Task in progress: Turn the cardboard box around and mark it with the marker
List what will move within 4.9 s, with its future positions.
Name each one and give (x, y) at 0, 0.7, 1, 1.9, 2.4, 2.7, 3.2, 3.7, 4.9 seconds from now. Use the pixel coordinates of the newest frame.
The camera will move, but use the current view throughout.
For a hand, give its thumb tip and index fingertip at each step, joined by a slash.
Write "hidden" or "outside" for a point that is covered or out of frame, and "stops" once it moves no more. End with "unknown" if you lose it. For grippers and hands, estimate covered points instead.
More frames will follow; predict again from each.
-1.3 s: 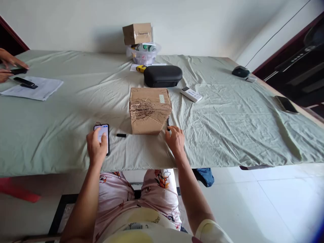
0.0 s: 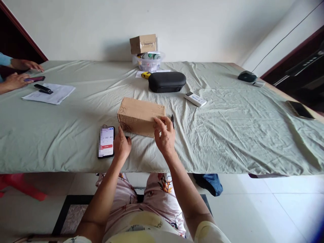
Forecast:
scribbled cardboard box: (142, 117) (148, 116) (142, 119) (141, 120) (145, 117) (145, 120) (148, 121) (143, 121) (151, 124)
left hand: (127, 137)/(119, 126) (123, 141)/(127, 137) (121, 138)/(122, 133) (133, 121)/(133, 115) (143, 130)/(144, 123) (145, 135)/(144, 124) (143, 136)/(146, 127) (130, 139)/(133, 129) (139, 138)/(139, 131)
right hand: (158, 129)/(153, 119) (165, 126)/(162, 117) (159, 127)/(155, 118) (161, 123)/(156, 120) (148, 138)/(144, 137) (149, 133)/(152, 128) (164, 128)/(162, 124) (157, 137)/(158, 129) (164, 138)/(164, 132)

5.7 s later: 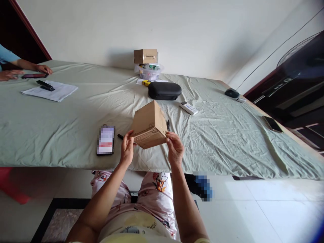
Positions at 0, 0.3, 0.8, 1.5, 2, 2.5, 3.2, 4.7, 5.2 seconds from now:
left hand: (132, 137)/(132, 132) (137, 140)/(138, 138) (140, 139)/(138, 135) (134, 130)/(135, 128) (128, 131)/(130, 127) (129, 136)/(131, 130) (142, 138)/(138, 124) (144, 125)/(137, 119) (144, 125)/(138, 119)
right hand: (167, 138)/(166, 136) (165, 135)/(162, 133) (164, 136)/(161, 134) (155, 144)/(155, 136) (158, 144)/(157, 135) (162, 141)/(161, 135) (158, 140)/(159, 134) (162, 128)/(164, 119) (161, 129)/(163, 123)

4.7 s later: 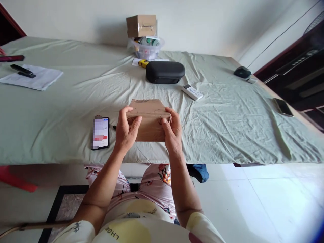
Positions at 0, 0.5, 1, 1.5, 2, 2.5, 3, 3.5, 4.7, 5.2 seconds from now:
scribbled cardboard box: (148, 121) (149, 121) (148, 118) (141, 111) (144, 109) (143, 109) (143, 109) (143, 109) (145, 111) (145, 112)
black marker: (174, 117) (174, 117) (174, 117) (172, 115) (173, 121) (172, 133) (171, 138) (179, 134) (162, 120) (162, 120)
left hand: (140, 116)/(132, 110) (141, 117)/(133, 110) (139, 116)/(131, 108) (134, 112)/(126, 103) (137, 121)/(130, 111) (135, 121)/(127, 110) (134, 121)/(128, 111) (134, 122)/(128, 112) (134, 125)/(130, 115) (135, 125)/(127, 113)
right hand: (163, 119)/(164, 108) (161, 120)/(164, 112) (156, 118)/(160, 112) (165, 115)/(166, 112) (167, 123)/(169, 121) (170, 136)/(171, 129) (166, 137)/(165, 134) (179, 134)/(177, 132) (156, 127)/(159, 115) (156, 127)/(157, 117)

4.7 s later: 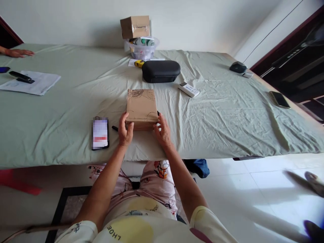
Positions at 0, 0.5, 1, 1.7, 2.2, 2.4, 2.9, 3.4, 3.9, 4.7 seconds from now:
smartphone with lit timer screen: (100, 134) (100, 134) (100, 134) (100, 134) (100, 134) (98, 131) (93, 134) (133, 137) (139, 140) (102, 131)
left hand: (132, 123)/(127, 114) (132, 124)/(125, 112) (125, 109)/(124, 102) (89, 122)/(90, 121) (108, 137)/(93, 137) (109, 138)/(93, 137) (103, 141)/(87, 138) (144, 148)/(124, 138) (148, 152)/(128, 139) (112, 141)/(94, 134)
right hand: (154, 125)/(156, 113) (154, 125)/(154, 115) (161, 112)/(162, 101) (159, 111)/(161, 100) (150, 126)/(152, 116) (153, 128)/(159, 117) (148, 146)/(147, 137) (138, 169)/(136, 153) (142, 164)/(141, 160) (142, 159)/(139, 152)

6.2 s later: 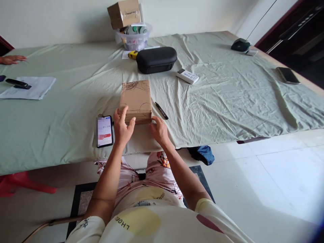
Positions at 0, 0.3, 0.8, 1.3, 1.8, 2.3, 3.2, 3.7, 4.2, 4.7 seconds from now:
scribbled cardboard box: (136, 103) (145, 102) (142, 104) (141, 104) (141, 104) (141, 103) (141, 105) (141, 104) (141, 103) (139, 103)
left hand: (134, 117)/(127, 107) (134, 123)/(129, 117) (136, 120)/(127, 106) (136, 116)/(134, 108) (134, 118)/(133, 108) (136, 124)/(131, 109) (132, 122)/(126, 116) (130, 122)/(126, 111) (133, 124)/(126, 110) (135, 126)/(122, 110)
right hand: (149, 124)/(149, 118) (156, 116)/(155, 111) (149, 116)/(151, 112) (149, 115)/(150, 111) (152, 119)/(151, 108) (150, 127)/(150, 117) (152, 117)/(151, 112) (155, 121)/(155, 108) (155, 123)/(154, 116) (156, 124)/(154, 115)

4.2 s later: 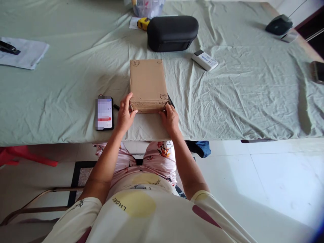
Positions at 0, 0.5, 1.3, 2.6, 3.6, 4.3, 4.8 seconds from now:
scribbled cardboard box: (148, 86) (146, 86) (152, 91) (152, 89) (146, 100) (151, 95) (150, 96)
left hand: (136, 110)/(131, 93) (139, 112)/(126, 93) (131, 111)/(135, 107) (158, 116)/(141, 97) (134, 122)/(129, 102) (126, 99)/(128, 90) (125, 99)/(128, 91)
right hand: (161, 111)/(160, 104) (161, 112)/(161, 102) (155, 110)/(154, 106) (159, 110)/(152, 109) (178, 89)/(171, 86) (174, 105)/(176, 99) (169, 114)/(170, 113)

